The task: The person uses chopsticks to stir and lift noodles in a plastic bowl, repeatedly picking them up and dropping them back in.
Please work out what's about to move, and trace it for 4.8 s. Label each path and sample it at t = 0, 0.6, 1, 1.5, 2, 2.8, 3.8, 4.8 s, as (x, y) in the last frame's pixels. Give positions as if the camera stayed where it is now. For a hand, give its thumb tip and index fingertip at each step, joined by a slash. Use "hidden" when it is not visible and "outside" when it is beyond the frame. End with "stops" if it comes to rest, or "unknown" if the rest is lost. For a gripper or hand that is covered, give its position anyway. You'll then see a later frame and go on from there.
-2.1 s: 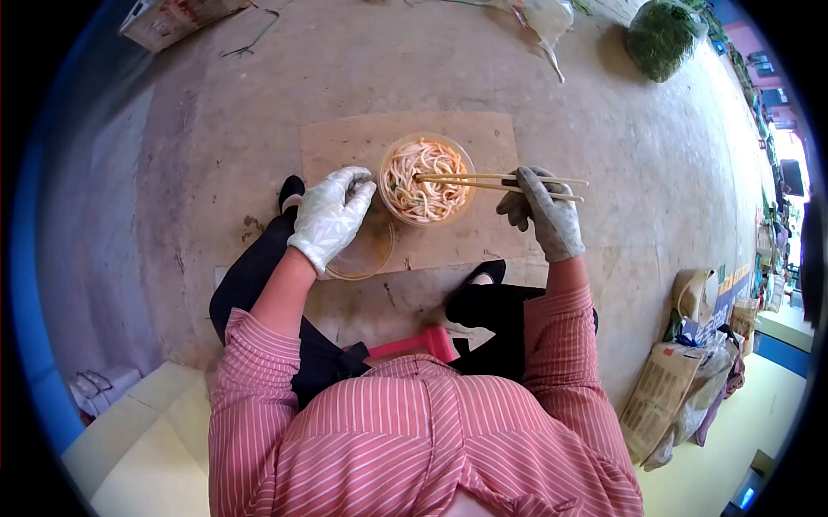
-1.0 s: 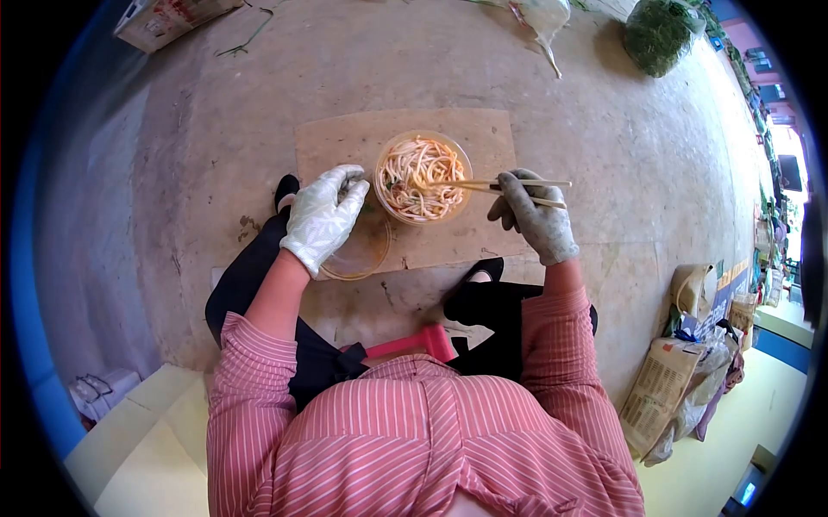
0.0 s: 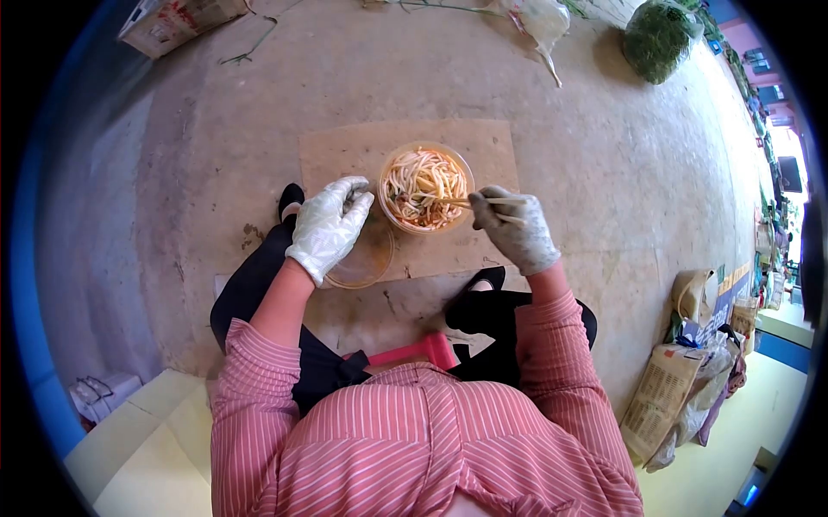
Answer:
pair of wooden chopsticks: (476, 203) (503, 195) (493, 197) (474, 198) (545, 243) (534, 200) (494, 213) (507, 214)
right hand: (474, 201)/(479, 207) (505, 184)/(499, 196) (507, 183)/(498, 196) (488, 183)/(479, 197) (601, 241)/(610, 223) (548, 188)/(532, 202) (493, 205)/(494, 213) (511, 202)/(507, 224)

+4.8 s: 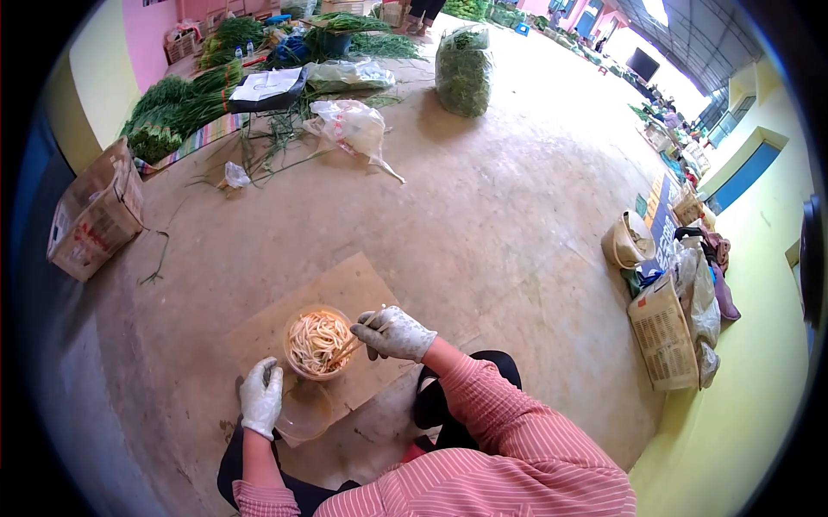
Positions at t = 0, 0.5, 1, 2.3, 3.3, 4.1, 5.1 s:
pair of wooden chopsticks: (360, 336) (368, 325) (368, 325) (366, 323) (367, 325) (372, 310) (329, 351)
right hand: (354, 327)/(367, 341) (369, 312)/(374, 328) (369, 311)/(375, 331) (367, 310)/(374, 330) (368, 312)/(369, 327) (370, 300)/(372, 311) (321, 356)/(329, 355)

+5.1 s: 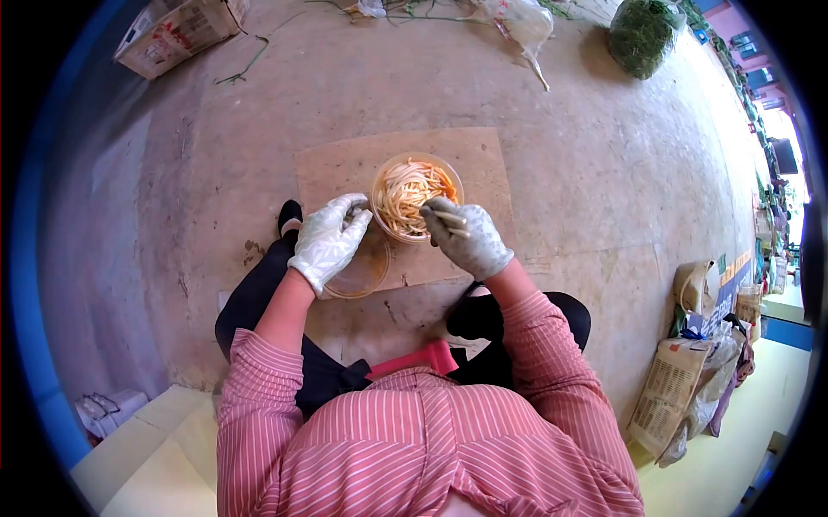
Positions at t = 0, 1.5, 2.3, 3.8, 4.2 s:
pair of wooden chopsticks: (437, 215) (450, 214) (501, 194) (464, 205) (496, 205)
right hand: (426, 216)/(434, 219) (445, 208)/(448, 219) (509, 186)/(500, 197) (458, 202)/(466, 211) (504, 194)/(498, 210)

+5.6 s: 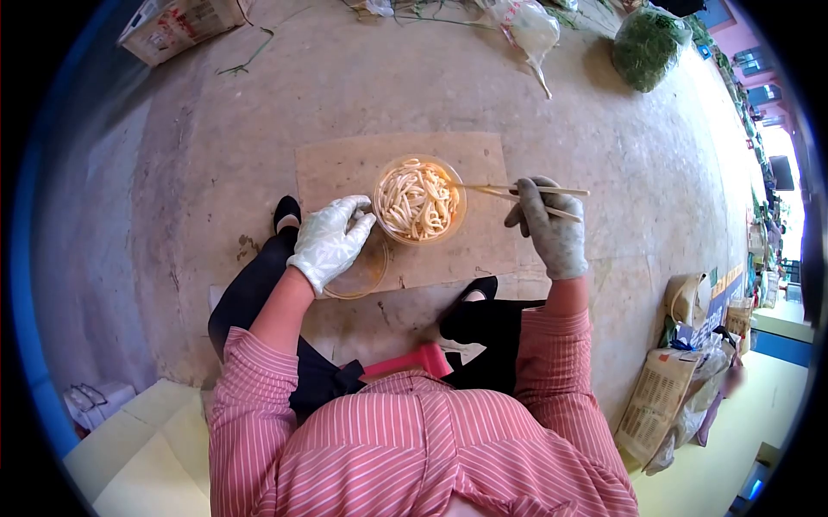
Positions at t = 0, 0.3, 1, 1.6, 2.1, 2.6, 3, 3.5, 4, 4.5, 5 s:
pair of wooden chopsticks: (520, 195) (475, 188) (477, 202) (446, 213) (436, 209) (451, 207) (490, 202) (446, 212) (454, 217) stops
right hand: (516, 185)/(509, 194) (477, 184)/(476, 190) (481, 199)/(476, 205) (439, 209)/(447, 214) (431, 204)/(434, 210) (439, 198)/(442, 206) (499, 193)/(491, 216) (441, 211)/(444, 205) (446, 214)/(458, 216) stops

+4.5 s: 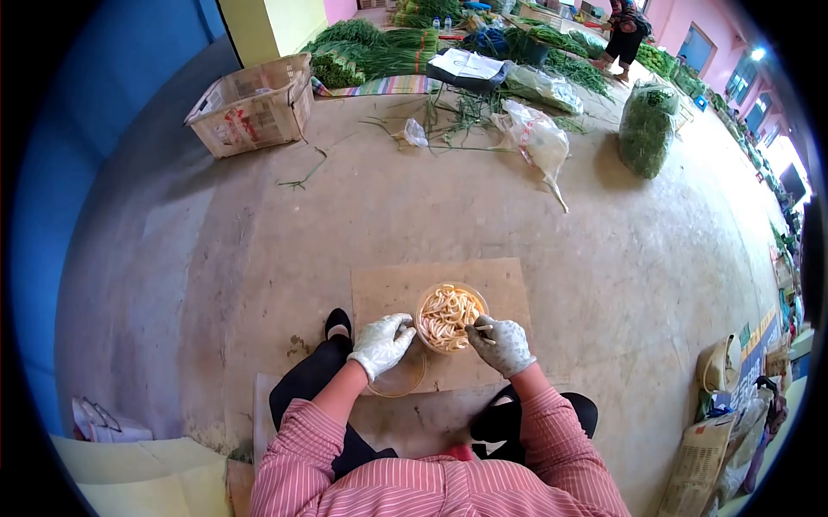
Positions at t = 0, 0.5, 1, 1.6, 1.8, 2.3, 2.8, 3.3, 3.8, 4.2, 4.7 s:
pair of wooden chopsticks: (476, 331) (478, 329) (477, 326) (509, 319) (507, 317) (504, 314) (513, 313) (511, 314) (509, 313) (512, 321) (525, 347)
left hand: (413, 331)/(408, 321) (412, 331)/(407, 318) (412, 331)/(408, 320) (413, 331)/(409, 319) (411, 331)/(407, 318) (410, 329)/(404, 319) (402, 331)/(399, 319) (397, 331)/(397, 325) (395, 319)/(396, 315) (420, 308)/(418, 308) (416, 307)/(415, 305)
right hand: (470, 328)/(480, 330) (473, 326)/(481, 329) (493, 320)/(495, 331) (526, 307)/(520, 320) (528, 304)/(520, 318) (532, 300)/(523, 314) (536, 298)/(526, 311) (527, 304)/(518, 314) (536, 300)/(525, 309) (540, 302)/(526, 312) (555, 305)/(547, 313)

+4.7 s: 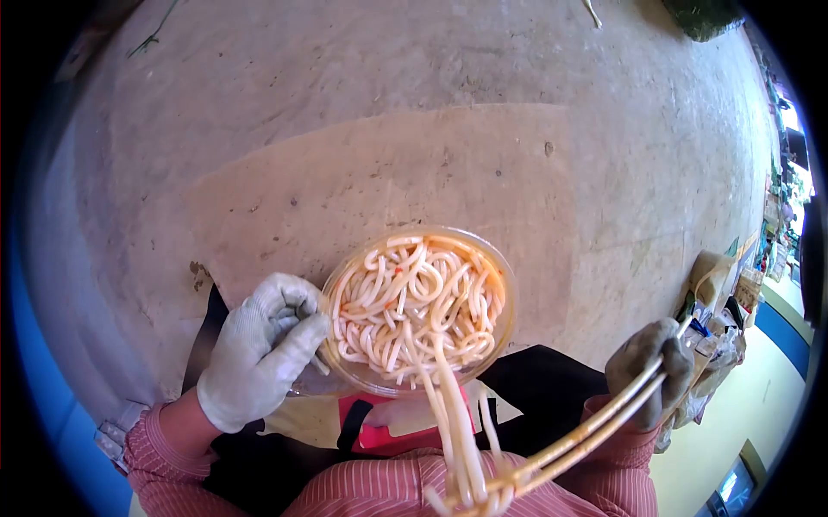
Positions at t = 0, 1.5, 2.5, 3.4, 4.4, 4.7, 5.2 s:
pair of wooden chopsticks: (589, 434) (605, 449) (606, 461) (590, 449) (569, 414) (587, 401) (579, 361)
noodles in orange sauce: (418, 314) (436, 319) (428, 333) (429, 337) (444, 384) (441, 429) (431, 392)
left hand: (318, 322)/(315, 310) (335, 341)/(329, 296) (235, 439)/(214, 405) (267, 459)/(251, 422) (290, 474)/(276, 445) (296, 483)/(280, 451) (300, 486)/(287, 453)
right hand: (670, 338)/(650, 353) (680, 365)/(668, 366) (698, 376)/(682, 389) (692, 382)/(668, 391) (609, 432)/(591, 414) (657, 400)/(636, 383) (597, 345)/(562, 344)

